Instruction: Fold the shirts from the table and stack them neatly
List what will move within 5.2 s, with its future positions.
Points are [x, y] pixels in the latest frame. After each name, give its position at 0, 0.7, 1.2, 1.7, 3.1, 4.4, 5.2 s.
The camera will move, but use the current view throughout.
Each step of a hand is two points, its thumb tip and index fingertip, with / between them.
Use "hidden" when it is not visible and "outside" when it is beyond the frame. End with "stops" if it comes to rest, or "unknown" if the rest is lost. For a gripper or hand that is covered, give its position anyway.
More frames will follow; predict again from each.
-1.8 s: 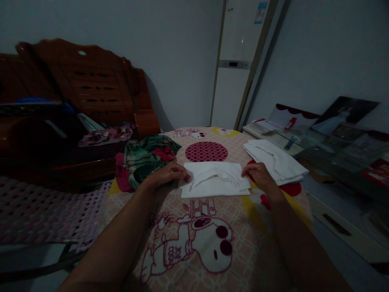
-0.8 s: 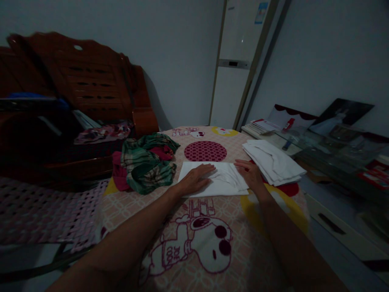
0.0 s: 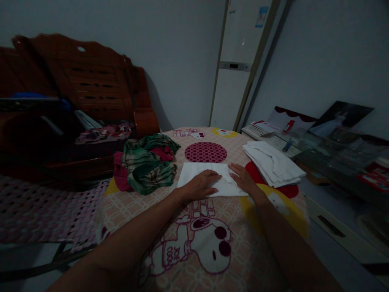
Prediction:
white shirt: [215, 179] [214, 179] [213, 179] [213, 179] [213, 179] [283, 150] [274, 159]
left hand: [218, 189]/[223, 176] [189, 164]/[188, 165] [191, 162]/[190, 161] [187, 164]/[189, 161] [189, 165]/[186, 167] [268, 131]/[271, 124] [202, 161]/[206, 160]
right hand: [231, 173]/[227, 167] [235, 168]/[237, 169] [234, 167]/[236, 165] [235, 168]/[236, 165] [236, 167]/[237, 165] [296, 164]/[297, 165] [230, 170]/[227, 167]

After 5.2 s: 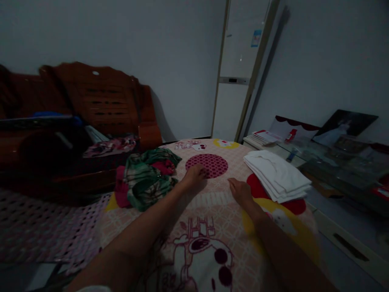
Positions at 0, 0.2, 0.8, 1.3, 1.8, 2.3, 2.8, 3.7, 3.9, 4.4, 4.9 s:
green plaid shirt: [148, 177] [148, 177] [146, 172] [146, 171] [167, 174] [209, 173] [209, 175] stops
left hand: [203, 174]/[206, 172] [185, 170]/[190, 167] [177, 192]/[182, 188] [174, 183]/[181, 185] [210, 178]/[215, 176] [196, 175]/[199, 170] [201, 180]/[198, 181] [215, 212]/[216, 204] [212, 199]/[214, 198] [193, 173]/[192, 172] [197, 183]/[196, 181]
right hand: [231, 183]/[228, 180] [226, 181]/[225, 182] [221, 179]/[221, 182] [222, 179]/[220, 181] [209, 180]/[208, 180] [235, 170]/[237, 168] [237, 172]/[236, 169] [233, 171]/[233, 170] stops

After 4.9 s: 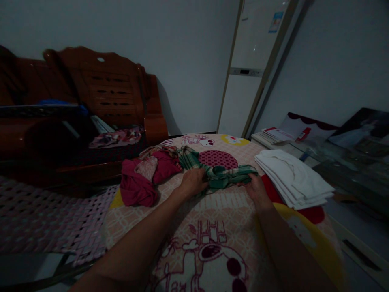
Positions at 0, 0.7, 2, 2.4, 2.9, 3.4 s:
green plaid shirt: [217, 176] [214, 174] [209, 173] stops
left hand: [206, 181]/[204, 179] [198, 163]/[196, 164] [192, 162]/[191, 161] [199, 174]/[198, 170] [190, 165]/[192, 160] [197, 166]/[196, 163]
right hand: [245, 171]/[243, 169] [244, 171]/[243, 171] [243, 172]/[243, 172] [246, 169]/[246, 168] [234, 174]/[235, 168] [236, 177]/[237, 173]

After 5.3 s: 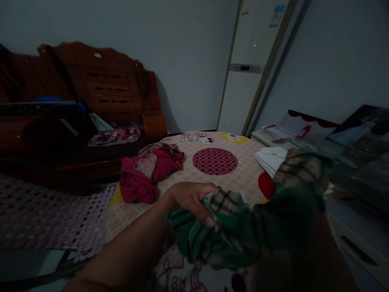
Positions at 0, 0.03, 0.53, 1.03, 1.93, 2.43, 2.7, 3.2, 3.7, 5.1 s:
green plaid shirt: [252, 227] [248, 221] [214, 172] [214, 173] [216, 169] stops
left hand: [212, 236]/[221, 230] [213, 229]/[222, 223] [180, 149]/[180, 142] [198, 171]/[194, 175] [183, 161]/[185, 156] [211, 189]/[211, 188] [195, 184]/[193, 182] [185, 164]/[191, 161] [185, 166]/[188, 161] [177, 163]/[181, 157]
right hand: [303, 158]/[289, 165] [297, 158]/[282, 164] [254, 160]/[258, 154] [230, 178]/[236, 184] [253, 173]/[253, 175] [237, 193]/[236, 190] [255, 178]/[254, 176] [258, 171]/[257, 172] [257, 182]/[263, 182] [275, 168]/[271, 164]

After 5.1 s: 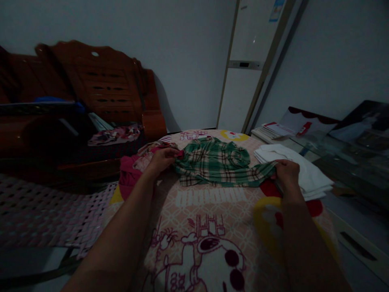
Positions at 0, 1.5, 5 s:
green plaid shirt: [217, 165] [224, 190] [209, 194]
left hand: [176, 161]/[180, 155] [158, 223]/[161, 218] [177, 128]/[181, 127]
right hand: [274, 165]/[270, 161] [329, 195]/[321, 191] [228, 176]/[225, 175]

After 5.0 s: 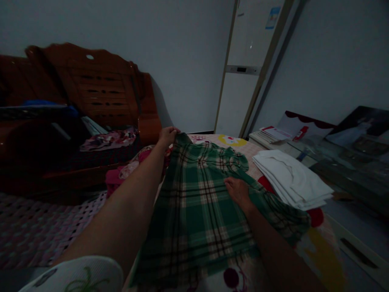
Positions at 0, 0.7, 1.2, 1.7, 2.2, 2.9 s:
left hand: [174, 133]/[178, 132] [171, 155]/[170, 155] [176, 155]/[175, 157] [178, 152]/[174, 153] [172, 153]/[167, 152] [188, 157]/[188, 153]

